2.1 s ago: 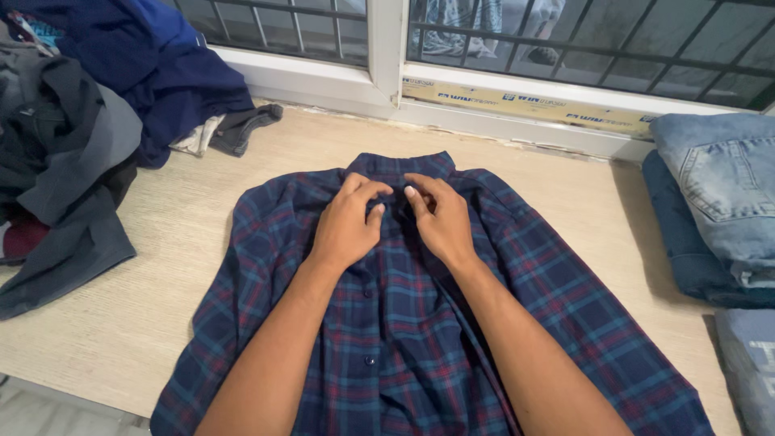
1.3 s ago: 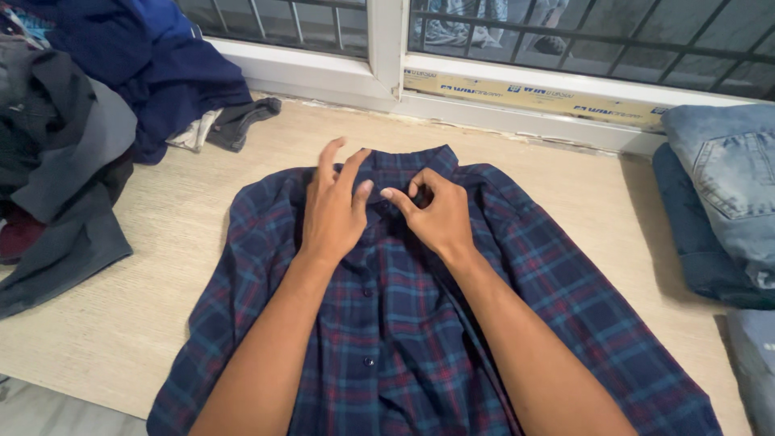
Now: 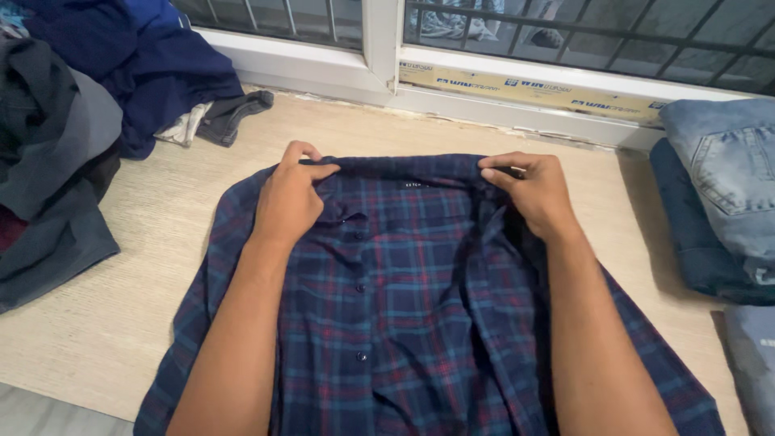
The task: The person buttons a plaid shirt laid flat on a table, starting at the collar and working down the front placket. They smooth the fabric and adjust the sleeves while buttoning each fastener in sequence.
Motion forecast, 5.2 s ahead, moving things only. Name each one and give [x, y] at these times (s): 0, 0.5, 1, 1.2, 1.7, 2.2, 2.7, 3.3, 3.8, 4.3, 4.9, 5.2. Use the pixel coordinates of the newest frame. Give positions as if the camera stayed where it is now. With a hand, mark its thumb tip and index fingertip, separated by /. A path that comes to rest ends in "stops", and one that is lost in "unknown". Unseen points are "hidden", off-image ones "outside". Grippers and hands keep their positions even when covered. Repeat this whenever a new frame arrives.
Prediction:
navy plaid button-up shirt: [402, 317] [405, 323] [402, 323] [404, 323] [413, 331] stops
left hand: [313, 184]/[341, 168] [353, 172]/[347, 148] [385, 206]/[387, 185] [380, 206]/[388, 184] [396, 188]/[386, 184] [395, 196]/[387, 190] [394, 186]/[386, 187] [404, 193]/[409, 177] [411, 189]/[411, 171] [412, 192]/[413, 182] [408, 189]/[414, 180] [407, 188]/[409, 182]
right hand: [484, 175]/[482, 163] [473, 174]/[475, 148] [432, 190]/[434, 150] [439, 191]/[443, 152] [428, 185]/[441, 175] [439, 197]/[436, 179] [438, 199]/[436, 171] [430, 187]/[429, 172] [422, 189]/[429, 174] [421, 191]/[429, 176] stops

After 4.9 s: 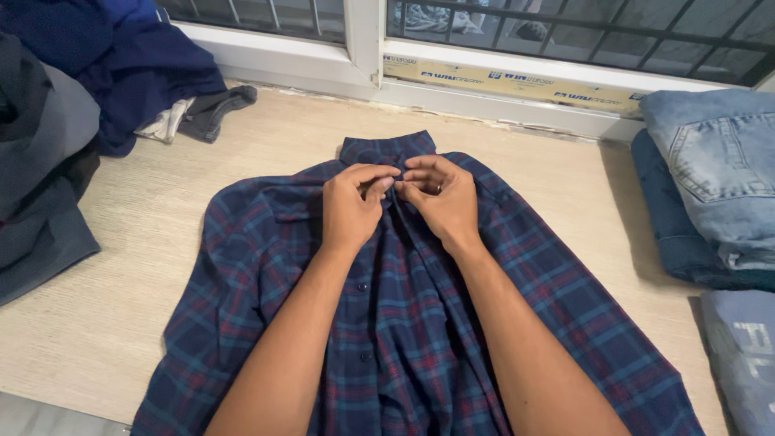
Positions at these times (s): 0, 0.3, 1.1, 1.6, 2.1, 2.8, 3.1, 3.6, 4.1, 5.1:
navy plaid button-up shirt: [396, 312] [396, 312] [397, 313] [398, 313] [397, 313] [398, 314] [398, 313] [396, 305] [387, 262] [383, 252]
left hand: [389, 178]/[394, 170] [388, 177]/[390, 171] [408, 184]/[388, 168] [391, 175]/[374, 170] [387, 172]/[368, 176] [397, 173]/[378, 181] [394, 182]/[390, 172] [329, 177]/[326, 164] [324, 148]/[314, 117] [342, 176]/[339, 163]
right hand: [402, 186]/[406, 166] [399, 185]/[405, 165] [407, 183]/[404, 164] [406, 180]/[405, 161] [396, 185]/[403, 162] [406, 179]/[413, 156] [404, 177]/[407, 159] [446, 178]/[442, 161] [429, 148]/[437, 120] [430, 130]/[430, 128]

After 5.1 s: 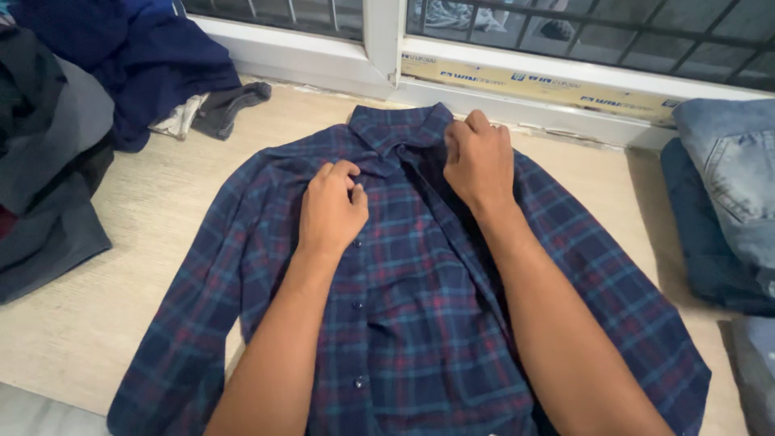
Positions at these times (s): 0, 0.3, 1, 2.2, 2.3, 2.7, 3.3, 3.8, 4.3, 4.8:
left hand: [358, 186]/[355, 172] [360, 176]/[362, 159] [379, 204]/[379, 188] [401, 191]/[402, 184] [405, 189]/[406, 184] stops
right hand: [452, 140]/[451, 138] [439, 181]/[457, 170] [422, 199]/[424, 187] [427, 190]/[431, 182] [429, 189]/[431, 179] [428, 192]/[429, 184] [424, 194]/[423, 187] [430, 193]/[422, 183] [425, 198]/[420, 187] [418, 198]/[419, 187]

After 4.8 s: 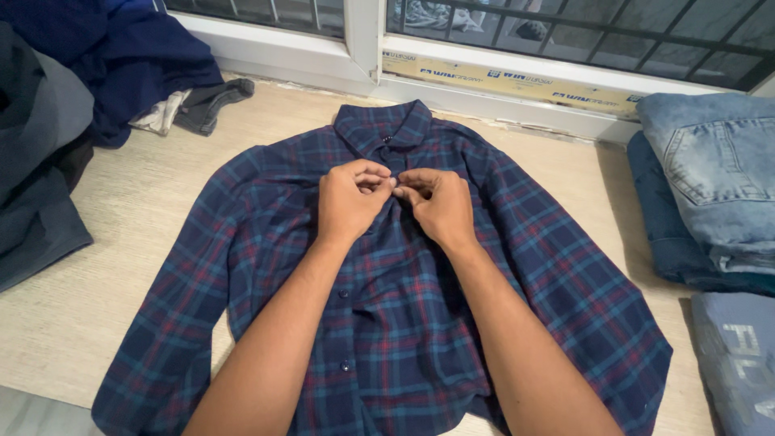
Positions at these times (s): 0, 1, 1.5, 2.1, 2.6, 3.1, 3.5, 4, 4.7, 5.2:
left hand: [392, 179]/[386, 171] [389, 178]/[370, 180] [393, 180]/[381, 175] [400, 182]/[380, 176] [390, 177]/[370, 175] [393, 178]/[369, 178] [389, 176]/[368, 184] [393, 177]/[369, 184] [391, 179]/[376, 178] [393, 178]/[367, 179]

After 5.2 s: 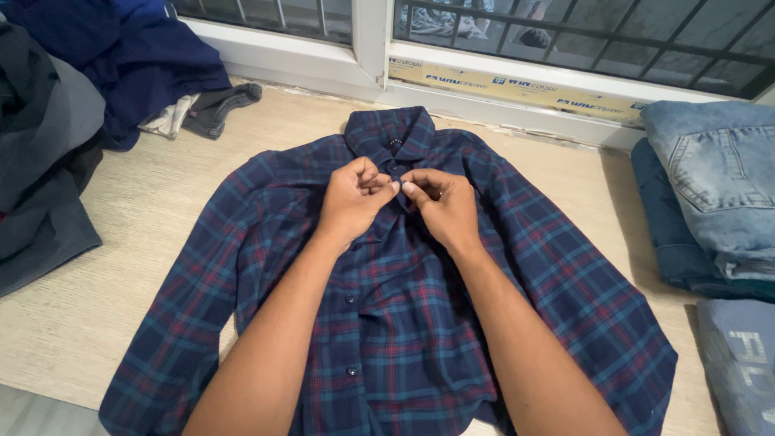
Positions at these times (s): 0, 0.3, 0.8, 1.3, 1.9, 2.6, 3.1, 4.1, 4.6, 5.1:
navy plaid button-up shirt: [395, 262] [393, 262] [389, 260] [384, 245] [380, 232] [377, 235] [385, 246] stops
left hand: [396, 184]/[370, 185] [399, 183]/[381, 186] [337, 170]/[328, 146] [335, 168]/[319, 136] [334, 154]/[318, 122] [357, 203]/[349, 202] [388, 223]/[390, 205] [396, 213]/[393, 206] [396, 208]/[397, 204] [402, 213]/[400, 204]
right hand: [405, 185]/[403, 180] [405, 181]/[405, 179] [444, 173]/[459, 148] [427, 170]/[447, 146] [423, 157]/[444, 136] [416, 141]/[432, 147] [416, 219]/[431, 203] [415, 200]/[413, 197] stops

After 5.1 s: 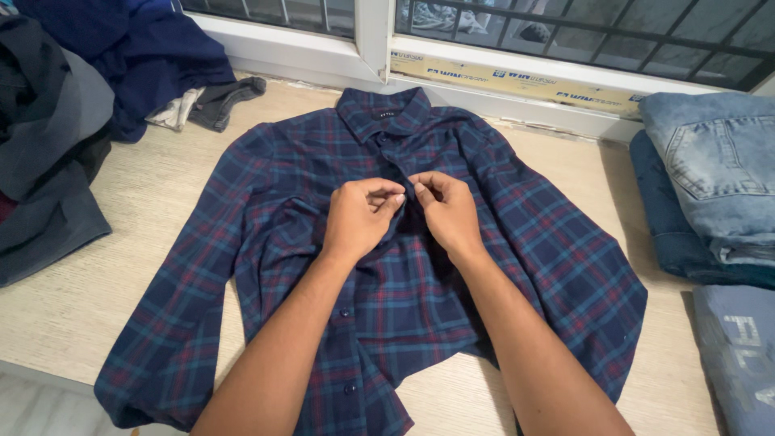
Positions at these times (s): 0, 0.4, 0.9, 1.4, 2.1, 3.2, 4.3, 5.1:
navy plaid button-up shirt: [386, 225] [385, 225] [386, 225] [385, 224] [385, 225] [391, 226] [398, 230] [394, 240]
left hand: [402, 196]/[401, 187] [402, 201]/[393, 177] [399, 193]/[388, 180] [397, 194]/[391, 179] [393, 190]/[376, 188] [386, 201]/[390, 180] [414, 220]/[388, 173] [382, 208]/[380, 177]
right hand: [417, 186]/[409, 181] [414, 185]/[408, 181] [417, 188]/[409, 182] [406, 199]/[406, 189] [398, 199]/[411, 178] [463, 194]/[465, 184] [677, 201]/[635, 175] [612, 262]/[587, 240]

